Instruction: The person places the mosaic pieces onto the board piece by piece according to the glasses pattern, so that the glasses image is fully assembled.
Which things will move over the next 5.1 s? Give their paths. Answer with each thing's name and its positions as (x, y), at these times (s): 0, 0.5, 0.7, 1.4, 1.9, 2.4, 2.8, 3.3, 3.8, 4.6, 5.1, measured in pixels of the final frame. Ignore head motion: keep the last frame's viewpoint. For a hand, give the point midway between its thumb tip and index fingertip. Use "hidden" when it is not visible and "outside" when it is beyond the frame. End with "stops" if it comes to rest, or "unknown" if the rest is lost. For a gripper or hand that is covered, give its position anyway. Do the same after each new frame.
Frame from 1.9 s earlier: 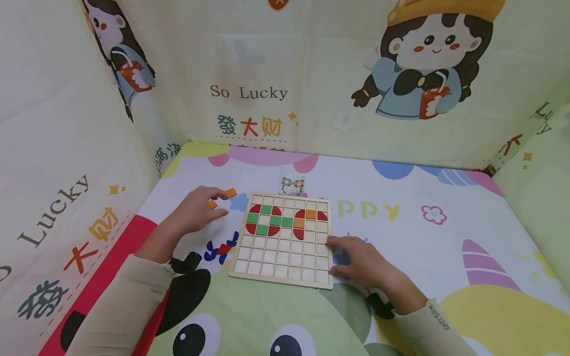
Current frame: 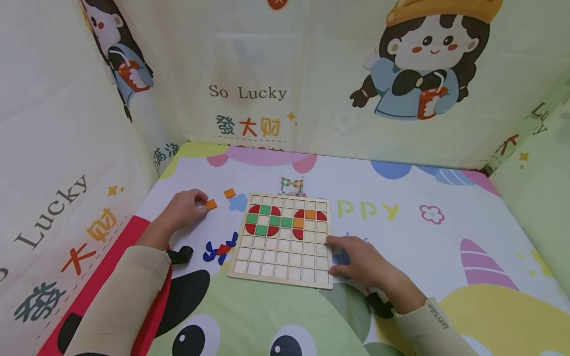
orange square tile: (210, 204) (225, 204) (233, 206) (272, 212) (295, 215) (310, 217) (316, 220) (319, 222) (321, 225) stops
left hand: (204, 206) (219, 205) (227, 207) (269, 214) (293, 217) (308, 219) (314, 222) (317, 223) stops

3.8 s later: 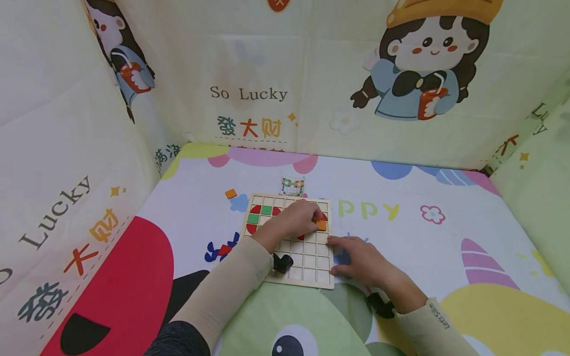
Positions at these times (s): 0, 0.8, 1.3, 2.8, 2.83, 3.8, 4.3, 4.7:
left hand: (319, 224) (322, 225) (322, 224) (262, 210) (260, 211) (227, 231) (222, 247) (222, 248)

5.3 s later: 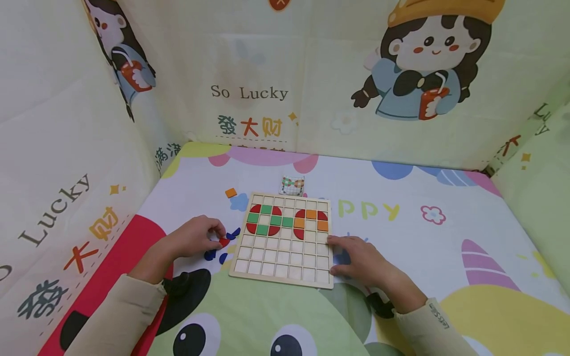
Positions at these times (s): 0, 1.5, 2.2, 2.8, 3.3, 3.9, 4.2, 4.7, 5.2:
red quarter-circle tile: (224, 242) (273, 237) (315, 236) (322, 236) stops
left hand: (220, 246) (271, 242) (313, 240) (321, 240) (322, 240) (316, 235) (304, 228) (276, 216) (240, 200)

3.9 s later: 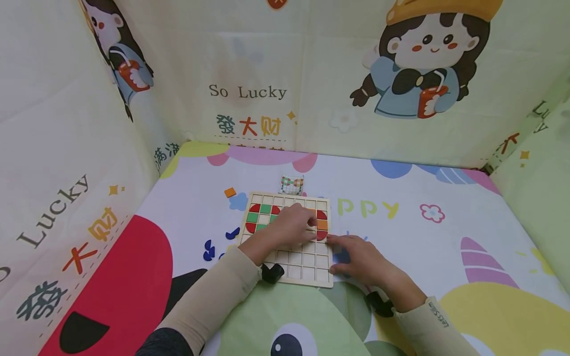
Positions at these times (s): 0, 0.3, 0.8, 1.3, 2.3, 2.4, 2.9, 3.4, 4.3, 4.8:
orange square tile: (230, 192) (230, 192) (230, 192) (231, 193) (231, 196) (230, 198) (229, 202) (229, 204) (252, 220) (261, 228)
left hand: (315, 234) (303, 228) (275, 215) (239, 199) (226, 197) (225, 199) (222, 204) (224, 206) (248, 222) (259, 232)

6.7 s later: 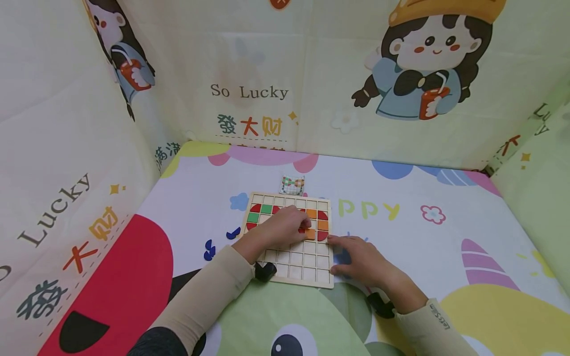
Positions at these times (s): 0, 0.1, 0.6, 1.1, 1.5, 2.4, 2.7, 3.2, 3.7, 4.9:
left hand: (308, 235) (308, 234) (310, 234) (311, 237) (308, 237) (269, 228) (249, 230) (228, 234) stops

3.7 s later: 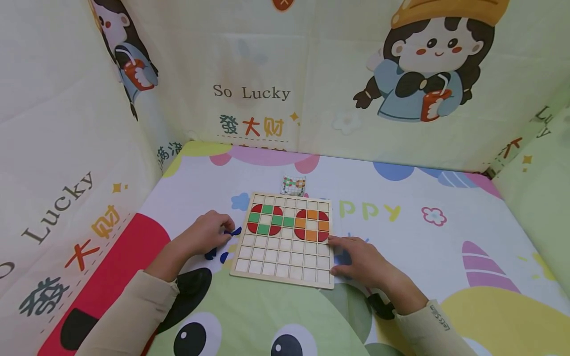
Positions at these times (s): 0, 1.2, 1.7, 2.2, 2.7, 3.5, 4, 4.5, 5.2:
dark blue semicircle tile: (229, 232) (228, 231) (227, 231) (247, 236) (250, 238) stops
left hand: (230, 237) (228, 235) (229, 235) (247, 241) (249, 241) (240, 234) (235, 233) (232, 229) (238, 230)

